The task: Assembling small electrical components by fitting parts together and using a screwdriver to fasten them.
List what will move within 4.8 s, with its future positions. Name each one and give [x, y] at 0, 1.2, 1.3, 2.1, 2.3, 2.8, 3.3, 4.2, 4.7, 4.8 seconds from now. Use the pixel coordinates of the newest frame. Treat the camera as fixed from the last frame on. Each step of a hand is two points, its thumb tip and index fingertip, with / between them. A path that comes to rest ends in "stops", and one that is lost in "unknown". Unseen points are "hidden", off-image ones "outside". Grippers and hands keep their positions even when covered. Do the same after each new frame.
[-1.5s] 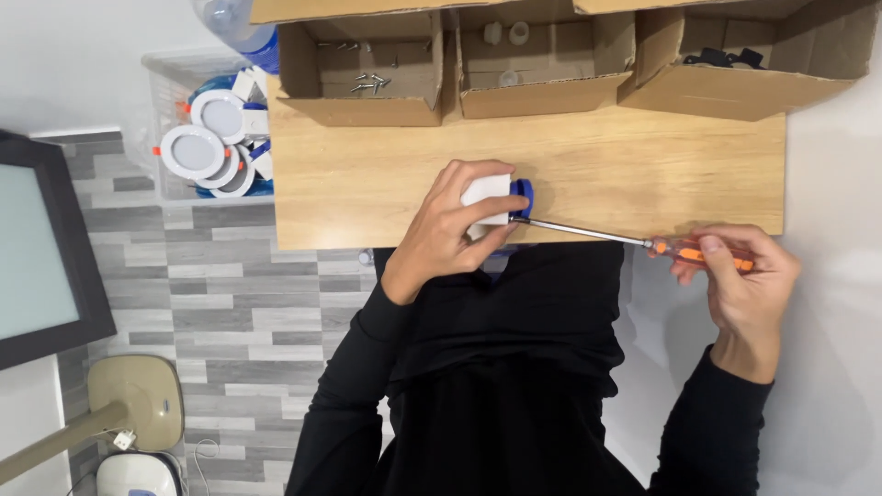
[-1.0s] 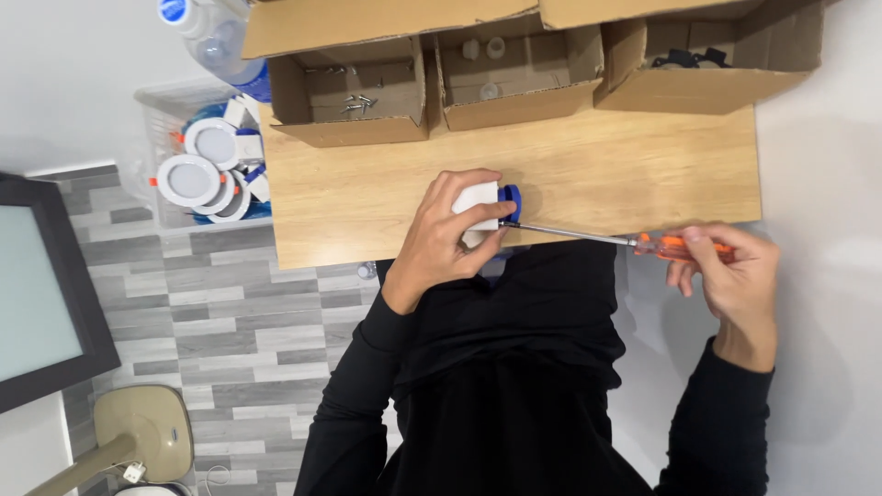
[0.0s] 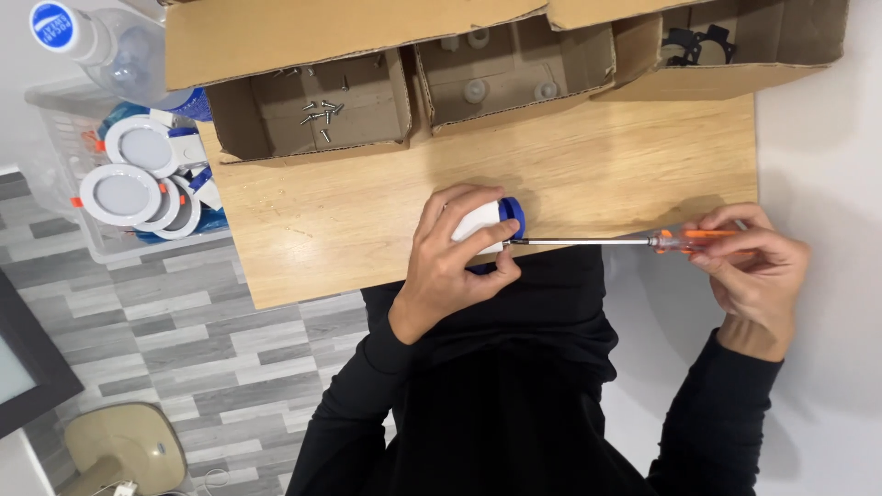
orange-handled screwdriver: [645, 241] [661, 240] [665, 242] [692, 211] [692, 202] [668, 212] [649, 217] [633, 223] stops
white plastic socket housing: [480, 227] [481, 231] [483, 229] [482, 228] [482, 228] [478, 215] [475, 207] stops
blue socket with flip lid: [513, 219] [515, 219] [513, 220] [515, 222] [515, 222] [510, 202] stops
small silver screw: [507, 241] [517, 239] [518, 240] [326, 115] hidden hidden hidden hidden hidden hidden
left hand: [504, 239]/[515, 226] [517, 235]/[517, 229] [518, 235]/[515, 233] [347, 109]/[332, 131] [451, 195]/[441, 189] [523, 242]/[495, 198] [509, 226]/[507, 205] stops
right hand: [691, 260]/[707, 252] [715, 254]/[742, 263] [721, 256]/[745, 265] [792, 209]/[775, 198] [794, 199]/[776, 193] [771, 206]/[759, 198] [744, 217]/[736, 204] [703, 202]/[699, 210] [697, 232]/[703, 194] [715, 201]/[680, 192]

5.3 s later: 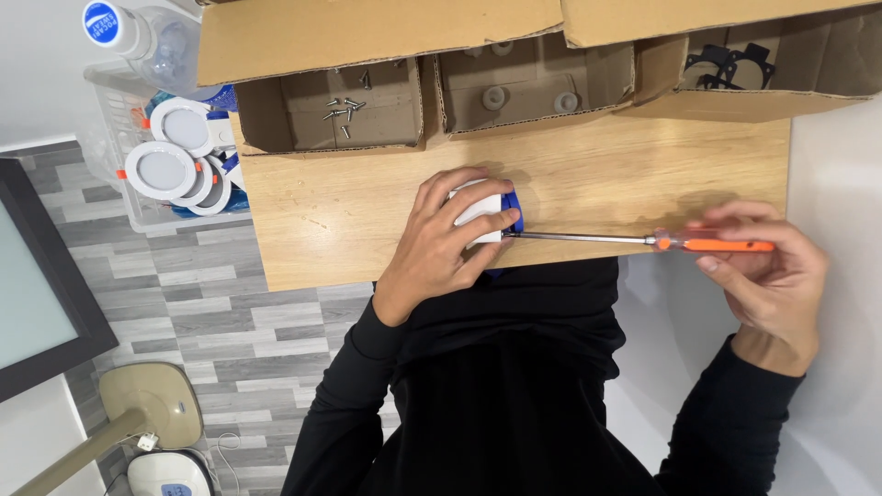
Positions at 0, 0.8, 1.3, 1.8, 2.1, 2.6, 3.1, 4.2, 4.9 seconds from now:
orange-handled screwdriver: [644, 240] [639, 244] [639, 242] [641, 239] [642, 240] [643, 240] [644, 240] [665, 248] [654, 198]
small silver screw: [506, 234] [506, 234] [507, 234] [507, 235] [506, 235] [506, 234] [507, 235] [512, 233] [408, 165]
left hand: [509, 234]/[516, 218] [505, 233]/[515, 219] [509, 233]/[515, 219] [509, 233]/[515, 218] [508, 233]/[514, 219] [512, 235]/[515, 218] [504, 240]/[516, 219] [516, 231]/[511, 223] [415, 175]/[395, 177]
right hand: [699, 264]/[722, 237] [704, 228]/[694, 227] [709, 221]/[691, 228] [715, 257]/[699, 214] [700, 246]/[711, 233] [705, 246]/[707, 230] [706, 234]/[702, 225] [725, 269]/[739, 267] [708, 208]/[726, 200]

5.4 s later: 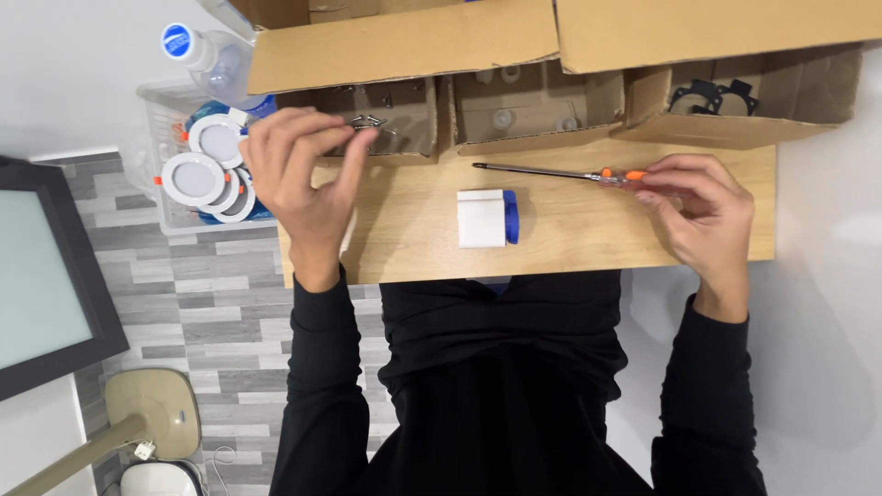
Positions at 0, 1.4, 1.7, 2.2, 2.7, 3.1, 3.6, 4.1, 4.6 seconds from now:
orange-handled screwdriver: [590, 176] [586, 177] [584, 176] [584, 176] [591, 183] [594, 228] [500, 266] [504, 260] [510, 282]
blue socket with flip lid: [511, 216] [497, 213] [498, 215] [504, 234] [435, 234] [434, 222] [434, 223] [441, 219] [446, 221]
left hand: [375, 122]/[346, 135] [523, 237]/[511, 189] [526, 256]/[526, 202] [517, 278]/[507, 217] [390, 210]/[440, 203] [401, 212]/[436, 189] [398, 209]/[433, 185] [408, 205]/[447, 183] [413, 202]/[456, 183]
right hand: [635, 190]/[645, 180] [626, 187]/[640, 178] [541, 229]/[550, 211] [525, 224]/[512, 206] [577, 182]/[566, 177] [605, 243]/[589, 213] [518, 292]/[499, 259] [534, 276]/[501, 259] [525, 293]/[500, 267]

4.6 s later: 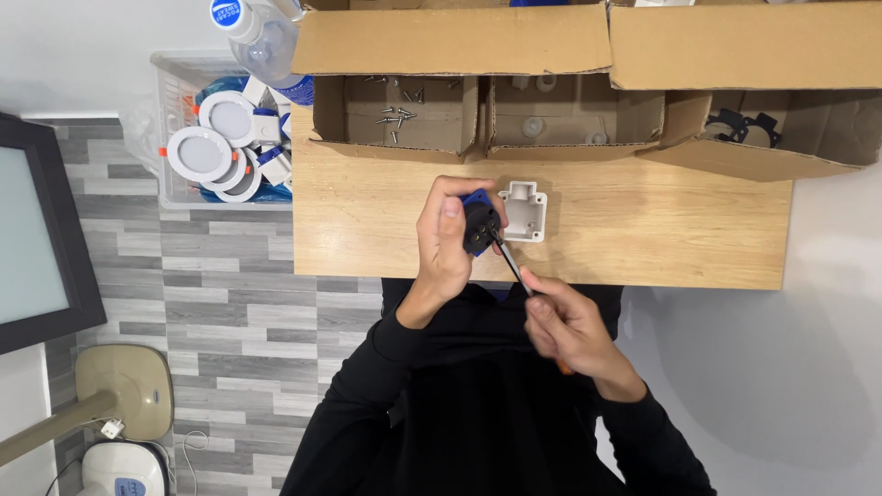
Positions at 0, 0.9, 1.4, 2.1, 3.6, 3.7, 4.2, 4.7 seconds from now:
orange-handled screwdriver: [528, 289] [524, 275] [512, 275] [508, 293] [636, 210] stops
blue socket with flip lid: [478, 223] [485, 228] [464, 227] [475, 235] [456, 237] [463, 235] [520, 253] [531, 279]
left hand: [448, 201]/[490, 186] [449, 206]/[502, 206] [417, 202]/[473, 202] [429, 209]/[487, 213] [439, 275]/[456, 191] [427, 257]/[466, 196] [482, 236]/[537, 209] [511, 251]/[558, 263]
right hand: [540, 302]/[519, 274] [534, 293]/[516, 268] [529, 294]/[508, 271] [518, 307]/[497, 281] [606, 204]/[611, 191] [609, 204]/[618, 190] [508, 281]/[522, 242] [603, 290]/[556, 255]

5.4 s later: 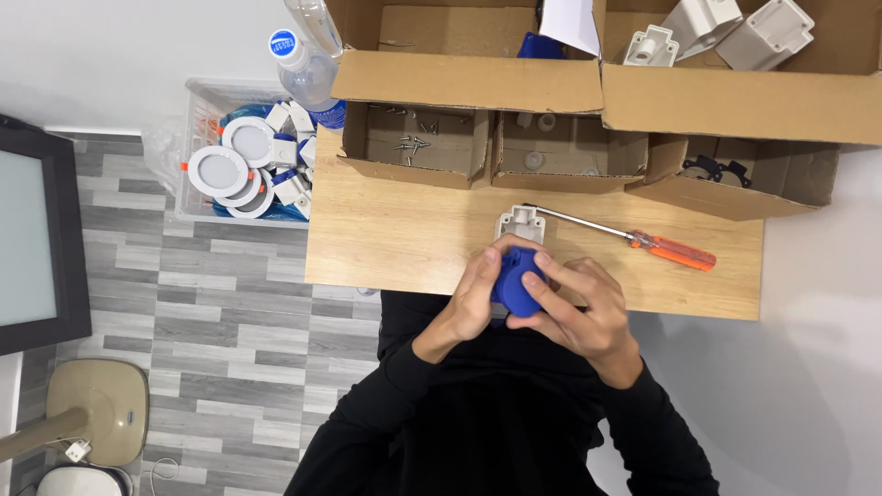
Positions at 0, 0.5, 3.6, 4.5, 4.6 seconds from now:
blue socket with flip lid: [520, 282] [534, 297] [501, 282] [511, 314] [512, 323]
left hand: [492, 242]/[550, 248] [522, 273]/[561, 295] [522, 323]/[501, 244] [511, 352]/[505, 307] [513, 366]/[505, 314]
right hand: [512, 317]/[522, 277] [621, 277]/[572, 273] [604, 293]/[576, 261] [541, 317]/[537, 281] [539, 324]/[539, 288]

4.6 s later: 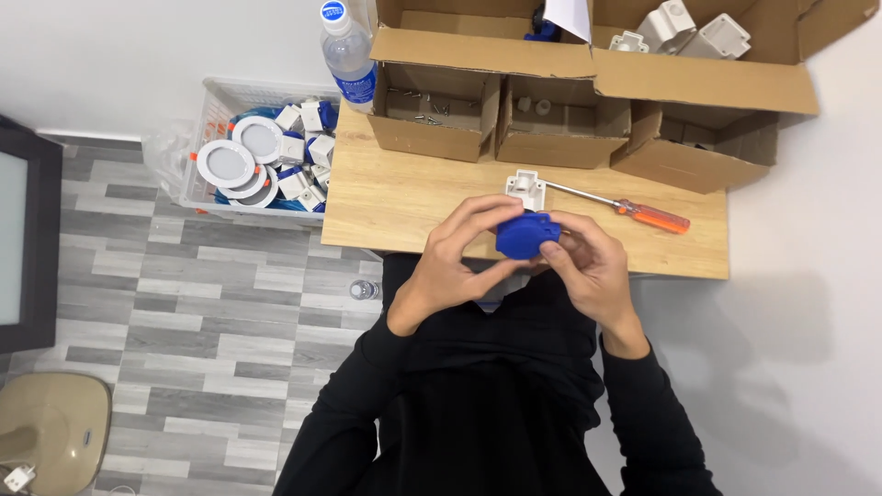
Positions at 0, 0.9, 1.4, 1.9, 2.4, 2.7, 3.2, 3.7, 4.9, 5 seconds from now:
white plastic socket housing: [525, 192] [525, 192] [525, 192] [525, 192] [525, 192] [526, 185] [543, 201] [535, 187] [533, 196] [534, 202]
blue socket with flip lid: [525, 236] [523, 219] [492, 127] outside [517, 16] stops
left hand: [530, 259]/[525, 204] [537, 243]/[539, 186] [527, 144]/[518, 82] [506, 21]/outside [552, 35]/[546, 22] [555, 200]/[527, 142] [545, 214]/[542, 166] [548, 202]/[533, 145] [542, 206]/[547, 169] [545, 206]/[547, 177]
right hand: [545, 246]/[545, 214] [542, 230]/[541, 210] [569, 211]/[568, 192] [581, 208]/[576, 203] [579, 201]/[573, 199] [575, 197]/[570, 191] [585, 196]/[562, 176] [535, 213]/[561, 153] [556, 203]/[557, 161] [554, 199]/[552, 164]

